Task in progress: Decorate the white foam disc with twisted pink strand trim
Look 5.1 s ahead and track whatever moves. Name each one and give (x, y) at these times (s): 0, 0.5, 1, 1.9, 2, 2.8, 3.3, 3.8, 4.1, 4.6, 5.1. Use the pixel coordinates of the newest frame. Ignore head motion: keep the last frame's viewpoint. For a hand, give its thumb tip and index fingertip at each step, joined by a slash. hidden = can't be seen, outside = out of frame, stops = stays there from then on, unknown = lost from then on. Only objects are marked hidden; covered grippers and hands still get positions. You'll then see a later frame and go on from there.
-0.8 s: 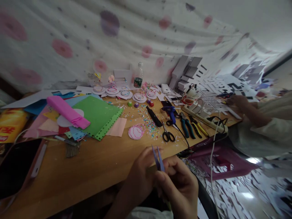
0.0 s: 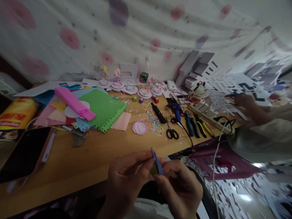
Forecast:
purple-blue tweezers: (158, 164) (152, 172) (152, 173) (147, 171) (147, 169) (157, 164) (153, 169) (168, 160) (175, 157) (157, 172) (154, 172)
left hand: (154, 160)/(155, 156) (156, 163)/(150, 165) (152, 162)/(149, 164) (143, 154)/(140, 155) (133, 145)/(129, 145) (156, 161)/(162, 167) (150, 157)/(151, 164) (148, 146)/(147, 166) (150, 151)/(153, 147) (143, 164)/(156, 158) (140, 169)/(150, 156)
right hand: (155, 174)/(161, 182) (151, 184)/(156, 191) (152, 181)/(156, 187) (145, 180)/(150, 187) (145, 181)/(152, 188) (162, 173)/(160, 176) (156, 175)/(156, 181) (172, 167)/(174, 144) (172, 161)/(169, 153) (156, 174)/(151, 173) (152, 174)/(147, 172)

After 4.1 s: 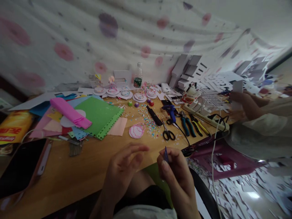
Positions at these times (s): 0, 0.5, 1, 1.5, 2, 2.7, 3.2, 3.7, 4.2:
purple-blue tweezers: (167, 158) (150, 173) (147, 173) (145, 172) (144, 171) (141, 169) (150, 170) (143, 175) (144, 174)
left hand: (143, 153)/(147, 149) (136, 167)/(148, 160) (133, 172)/(142, 158) (135, 171)/(144, 156) (133, 169)/(143, 152) (133, 168)/(143, 155) (128, 173)/(143, 169) (134, 179)/(149, 167) (133, 182)/(148, 172)
right hand: (164, 161)/(161, 154) (149, 175)/(143, 175) (145, 176)/(140, 174) (145, 174)/(140, 177) (147, 174)/(141, 177) (146, 173)/(140, 176) (152, 171)/(147, 166) (151, 174)/(141, 172) (152, 174)/(144, 178)

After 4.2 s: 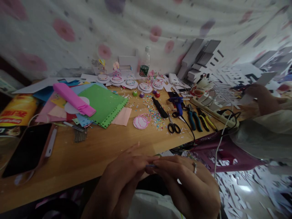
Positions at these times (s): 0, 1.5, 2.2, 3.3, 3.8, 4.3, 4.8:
purple-blue tweezers: (152, 166) (169, 129) (152, 109) stops
white foam disc with twisted pink strand: (141, 122) (141, 122) (140, 122) (140, 119) (127, 108) (123, 53) (123, 58)
right hand: (161, 167)/(153, 170) (164, 130)/(163, 129) (146, 109)/(149, 115) (153, 107)/(153, 109) unknown

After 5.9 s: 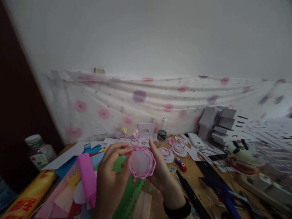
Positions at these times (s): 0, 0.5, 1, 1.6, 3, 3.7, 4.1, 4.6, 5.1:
white foam disc with twisted pink strand: (141, 162) (136, 168) (135, 165) (140, 157) (125, 162) (122, 163) (127, 162) (126, 166) (129, 171)
left hand: (129, 154)/(132, 155) (135, 154)/(140, 153) (132, 151)/(133, 151) (121, 145)/(128, 142) (123, 158)/(101, 133) (118, 168)/(105, 135) (124, 163)/(103, 131) (128, 170)/(114, 133) (126, 171)/(122, 138)
right hand: (146, 137)/(127, 152) (139, 142)/(121, 162) (139, 141)/(122, 154) (148, 137)/(127, 149) (119, 176)/(120, 148) (128, 176)/(116, 155) (118, 179)/(124, 150) (127, 186)/(123, 152) (134, 165)/(126, 155)

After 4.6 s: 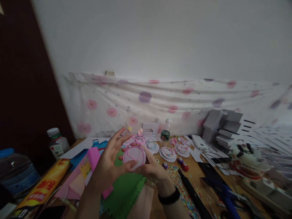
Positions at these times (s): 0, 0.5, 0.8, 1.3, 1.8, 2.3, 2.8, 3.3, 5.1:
white foam disc with twisted pink strand: (134, 157) (137, 161) (137, 162) (138, 162) (137, 163) (137, 167) (136, 168) (136, 168) (138, 154)
left hand: (136, 159)/(124, 129) (135, 160)/(131, 133) (130, 148)/(126, 133) unknown
right hand: (135, 172)/(131, 145) (141, 156)/(133, 148) (144, 163)/(134, 150) (147, 167)/(136, 150) (142, 159)/(131, 149) (139, 153)/(130, 153) (139, 171)/(130, 152) (141, 175)/(130, 152) unknown

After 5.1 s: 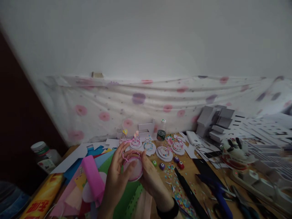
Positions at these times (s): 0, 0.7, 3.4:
white foam disc with twisted pink strand: (133, 168) (129, 183) (136, 214)
left hand: (133, 156)/(123, 143) (138, 182)/(121, 157) (148, 214)/(133, 194)

